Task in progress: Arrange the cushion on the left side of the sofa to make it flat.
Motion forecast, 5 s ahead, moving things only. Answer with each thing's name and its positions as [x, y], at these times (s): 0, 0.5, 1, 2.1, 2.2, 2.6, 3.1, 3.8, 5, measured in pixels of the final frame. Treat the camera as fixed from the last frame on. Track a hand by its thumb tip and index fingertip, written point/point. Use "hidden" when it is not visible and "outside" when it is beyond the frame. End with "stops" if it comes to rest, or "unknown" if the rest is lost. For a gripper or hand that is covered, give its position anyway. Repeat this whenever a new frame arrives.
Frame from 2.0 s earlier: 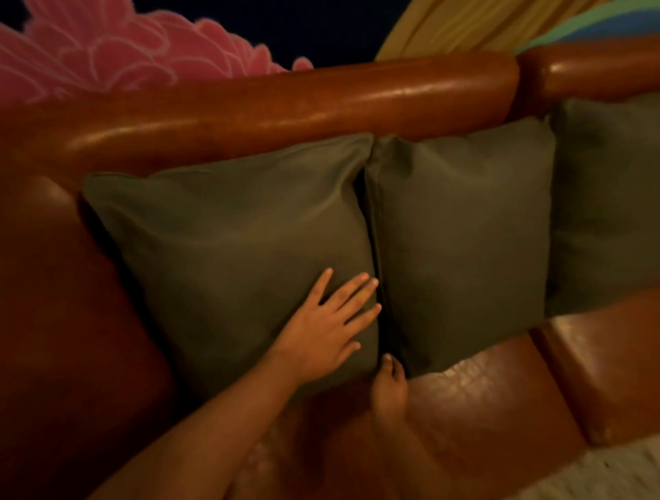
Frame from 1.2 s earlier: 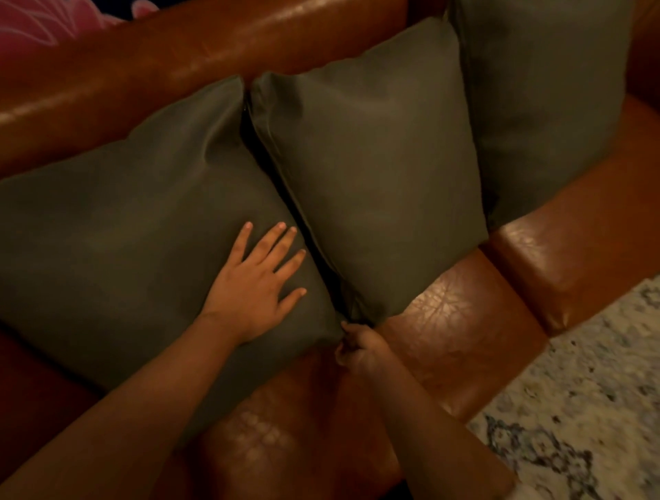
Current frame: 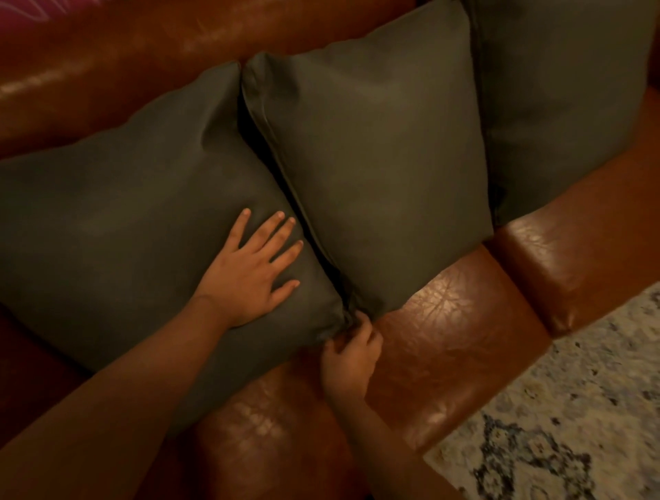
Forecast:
olive green square cushion: [163, 237] [151, 245] [170, 256] [183, 250] [178, 254] [192, 264] [150, 276] [141, 252] [163, 264]
left hand: [294, 278]/[292, 239] [190, 320]/[168, 288] [159, 424]/[137, 404] [187, 402]/[201, 392] [183, 410]/[190, 401] [202, 428]/[203, 423] [132, 243]/[65, 216] [131, 225]/[84, 205] outside
right hand: [328, 336]/[353, 316] [257, 373]/[301, 306] [221, 400]/[197, 333] [188, 387]/[126, 327] [188, 389]/[126, 328] [199, 386]/[141, 322] [147, 236]/[145, 161] [151, 229]/[145, 166] [215, 86]/[218, 68]

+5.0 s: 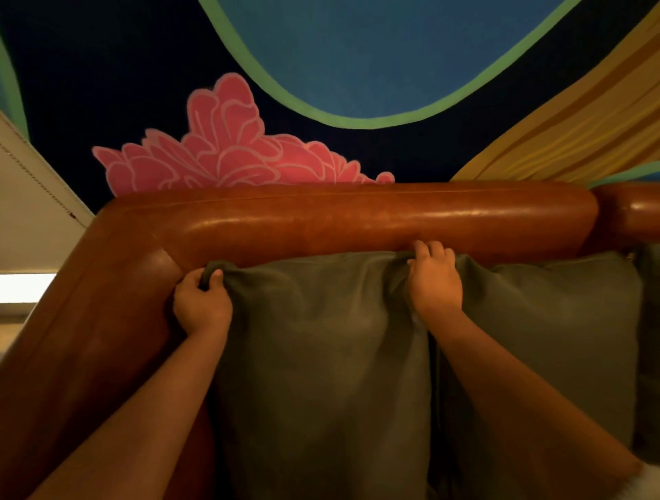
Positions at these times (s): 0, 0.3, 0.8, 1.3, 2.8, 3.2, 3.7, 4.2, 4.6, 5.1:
olive green square cushion: [325, 376] [324, 372] [316, 380] [314, 366] [238, 372] stops
olive green square cushion: [541, 376] [541, 376] [541, 376] [541, 376] [503, 367] [498, 365] [480, 369] [477, 371] [536, 371] [525, 364]
left hand: [211, 270]/[204, 271] [207, 268]/[198, 271] [341, 346]/[322, 302] [328, 339]/[312, 304] [532, 353]/[487, 315] [566, 348]/[530, 301] [537, 344]/[461, 323] [544, 342]/[470, 323] [625, 336]/[539, 319] [596, 327]/[539, 320]
right hand: [414, 259]/[418, 244] [435, 250]/[437, 250] [345, 361]/[359, 306] [334, 349]/[348, 306] [567, 354]/[585, 301] [562, 345]/[571, 292] [629, 326]/[628, 296] [630, 335]/[620, 323] outside outside

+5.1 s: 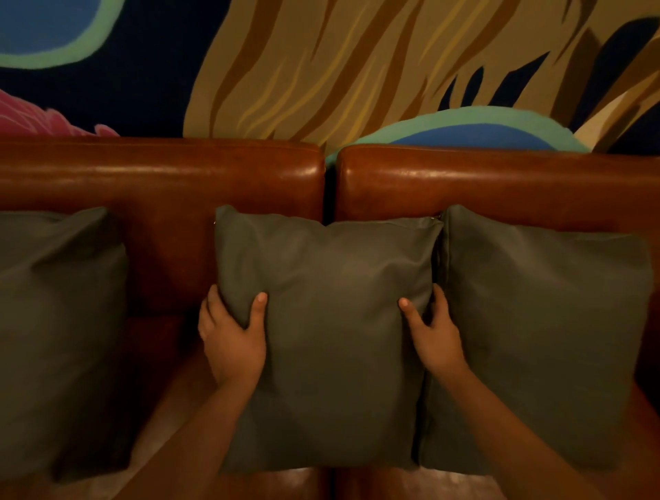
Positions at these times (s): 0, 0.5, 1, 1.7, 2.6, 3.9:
olive green square cushion: [325, 340] [325, 345] [317, 346] [259, 328] stops
olive green square cushion: [536, 345] [536, 345] [536, 345] [537, 345] [612, 341] [640, 330]
left hand: [257, 292]/[217, 285] [307, 300]/[294, 259] [308, 298]/[294, 262] [538, 323]/[456, 279] [620, 309]/[528, 280] outside/[640, 276]
right hand: [399, 298]/[420, 284] [321, 304]/[337, 258] [325, 300]/[335, 260] [594, 312]/[640, 286] outside outside

